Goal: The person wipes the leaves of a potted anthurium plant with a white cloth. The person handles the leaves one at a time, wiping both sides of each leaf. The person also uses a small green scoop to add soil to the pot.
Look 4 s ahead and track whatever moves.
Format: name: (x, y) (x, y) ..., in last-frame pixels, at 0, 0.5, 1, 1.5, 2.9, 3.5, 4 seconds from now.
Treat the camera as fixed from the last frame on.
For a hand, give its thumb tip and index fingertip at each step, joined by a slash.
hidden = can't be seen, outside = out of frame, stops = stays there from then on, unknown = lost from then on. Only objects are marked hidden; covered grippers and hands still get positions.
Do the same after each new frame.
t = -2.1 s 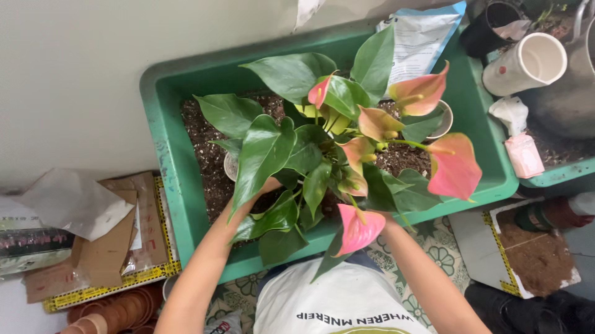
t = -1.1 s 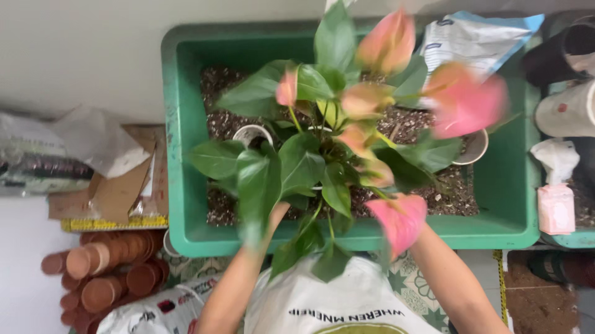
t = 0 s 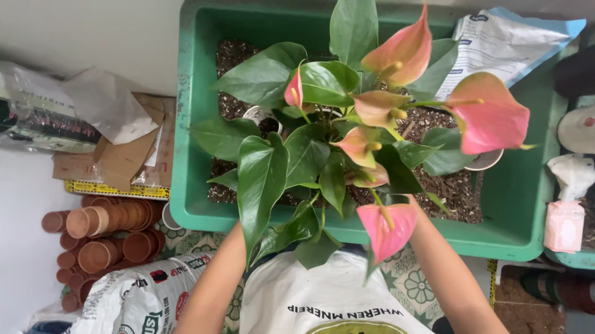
potted anthurium plant: (335, 144) (329, 126) (323, 117) (327, 119) (323, 125) stops
small green scoop: (360, 121) (360, 121) (360, 121) (360, 121) (280, 198) (233, 209) (477, 204)
left hand: (295, 182)/(294, 164) (317, 154)/(316, 137) (321, 148)/(319, 131) (322, 148)/(320, 132) (237, 223)/(231, 214) (258, 237)/(253, 220) (385, 211)/(387, 184)
right hand: (345, 159)/(339, 146) (333, 170)/(330, 156) (326, 164)/(323, 151) (325, 161)/(324, 149) (350, 207)/(344, 190) (308, 206)/(304, 187) (434, 206)/(435, 185)

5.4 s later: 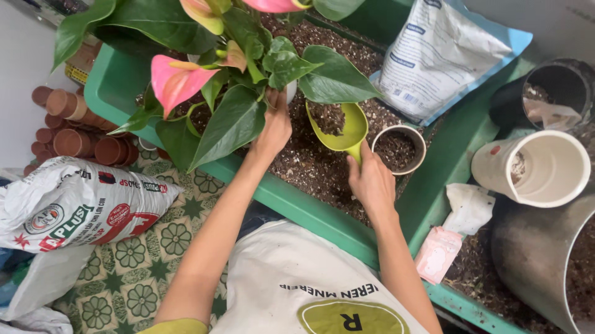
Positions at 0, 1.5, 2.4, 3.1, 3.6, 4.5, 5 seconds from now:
potted anthurium plant: (246, 65) (201, 58) (194, 80) (209, 76) (202, 70) (229, 66) (245, 77)
small green scoop: (341, 130) (346, 123) (348, 113) (327, 112) (344, 78) (327, 84) (327, 84)
left hand: (280, 111)/(280, 87) (229, 105)/(228, 98) (211, 126)/(204, 114) (266, 139)/(264, 115) (292, 94)/(275, 81) (289, 137)/(273, 116) (274, 129)/(251, 111)
right hand: (351, 158)/(363, 136) (351, 161)/(364, 145) (350, 162)/(362, 142) (327, 151)/(333, 124) (341, 124)/(356, 102) (286, 104)/(286, 87) (286, 104)/(280, 93)

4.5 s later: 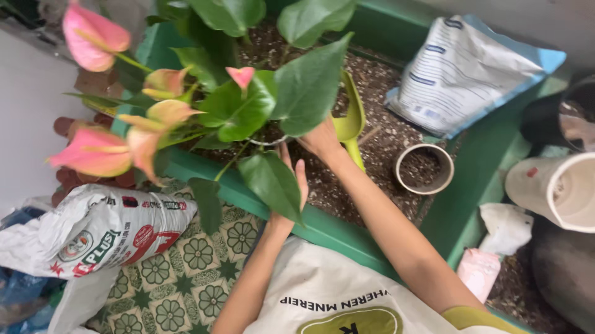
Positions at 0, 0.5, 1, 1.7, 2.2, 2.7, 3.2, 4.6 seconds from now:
potted anthurium plant: (237, 102) (257, 106) (263, 98) (259, 96) (245, 100) (243, 97) (239, 85) (250, 94)
white cloth: (506, 227) (506, 227) (506, 227) (506, 227) (506, 227) (506, 227) (506, 227) (520, 231)
left hand: (302, 163)/(284, 142) (286, 151)/(261, 134) (274, 155)/(274, 141) (285, 159)/(274, 141) (276, 144)/(286, 137) (281, 148)/(280, 136) (302, 149)/(278, 119) (432, 227)/(449, 203)
right hand: (296, 125)/(295, 108) (296, 122)/(289, 111) (305, 137)/(301, 128) (306, 124)/(301, 117) (266, 92)/(262, 83) (290, 96)/(288, 87) (294, 119)/(295, 112) (486, 235)/(502, 233)

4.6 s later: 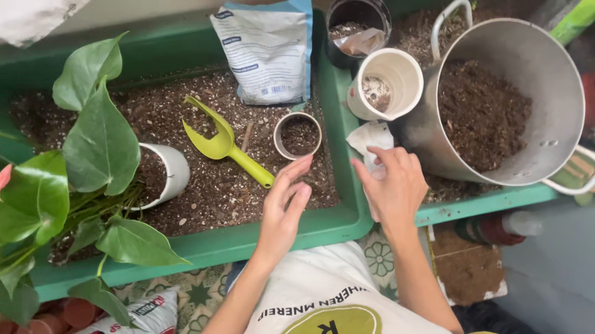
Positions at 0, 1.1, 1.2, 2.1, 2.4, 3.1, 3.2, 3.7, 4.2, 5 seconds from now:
potted anthurium plant: (88, 181) (88, 181) (88, 181) (100, 187) (105, 193) (111, 190) (111, 190) (107, 194) (103, 196) (87, 202)
white cloth: (372, 144) (237, 226) (244, 229) (127, 228) (113, 224) (168, 249) (178, 259) (114, 237) (108, 230) (179, 257)
left hand: (305, 188)/(310, 160) (224, 264)/(224, 247) (222, 265)/(223, 248) (180, 220)/(171, 200) (192, 226)/(186, 204) (171, 228)/(172, 202) (168, 229)/(169, 202) (163, 225)/(151, 198) (150, 239)/(149, 197) (123, 245)/(110, 204)
right hand: (359, 161)/(369, 152) (262, 195)/(261, 196) (265, 190)/(264, 194) (175, 237)/(172, 233) (169, 219)/(154, 217) (217, 238)/(214, 242) (222, 234)/(223, 239) (157, 228)/(143, 222) (159, 229)/(139, 222) (222, 216)/(214, 223)

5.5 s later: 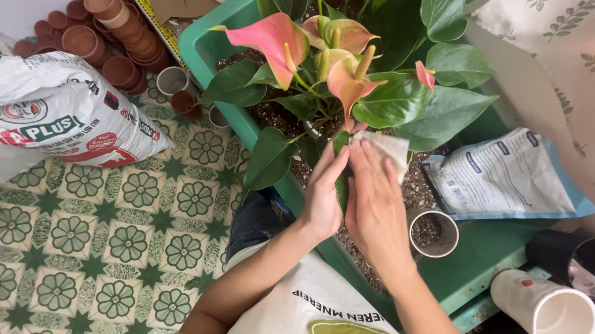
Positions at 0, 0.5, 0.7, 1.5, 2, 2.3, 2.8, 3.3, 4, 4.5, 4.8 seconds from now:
potted anthurium plant: (339, 85) (338, 90) (336, 90) (337, 88) (335, 85) (337, 80) (342, 72) (349, 65) (345, 66) (348, 71) (348, 71)
white cloth: (386, 152) (376, 140) (356, 214) (356, 150) (361, 158) (418, 164) (355, 174) (345, 201) (346, 238) (342, 234) (357, 198)
left hand: (343, 150)/(354, 121) (350, 154)/(360, 125) (343, 146)/(355, 120) (340, 150)/(353, 123) (340, 147)/(355, 121) (338, 143)/(355, 117) (315, 131)/(343, 107) (296, 126)/(351, 106) (294, 126)/(350, 102) (281, 178)/(305, 171) (244, 153)/(268, 153)
right hand: (352, 184)/(353, 148) (359, 182)/(370, 148) (374, 206)/(376, 172) (351, 178)/(370, 132) (369, 179)/(371, 152) (432, 181)/(438, 158) (336, 197)/(330, 171) (350, 205)/(335, 194) (351, 216)/(333, 217) (374, 225)/(361, 192) (357, 216)/(386, 180)

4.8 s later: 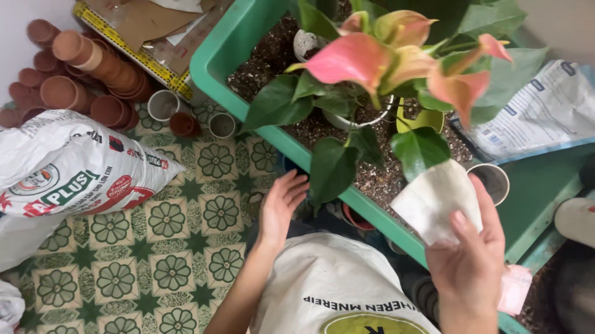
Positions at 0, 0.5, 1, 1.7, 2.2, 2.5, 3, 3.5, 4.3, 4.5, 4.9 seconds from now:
potted anthurium plant: (372, 79) (357, 67) (357, 67) (365, 72) (367, 74) (362, 74) (363, 65) (363, 65) (370, 69) (369, 69) (368, 75)
white cloth: (439, 203) (331, 126) (336, 152) (325, 161) (358, 142) (373, 138) (314, 141) (298, 184) (334, 125) (335, 111) (319, 140)
left hand: (281, 182)/(300, 173) (277, 130)/(326, 124) (285, 122)/(337, 109) (299, 121)/(337, 104) (312, 134)/(339, 122) (303, 130)/(338, 121) (287, 117)/(329, 105) (275, 106)/(331, 97) (309, 116)/(335, 92) (310, 115)/(341, 95) (302, 107)/(339, 89)
right hand: (448, 221)/(461, 177) (332, 161)/(324, 126) (319, 187)/(319, 148) (309, 185)/(307, 150) (345, 168)/(336, 131) (364, 166)/(352, 124) (308, 171)/(297, 138) (307, 212)/(289, 189) (316, 152)/(323, 111) (316, 141)/(322, 101) (308, 167)/(305, 134)

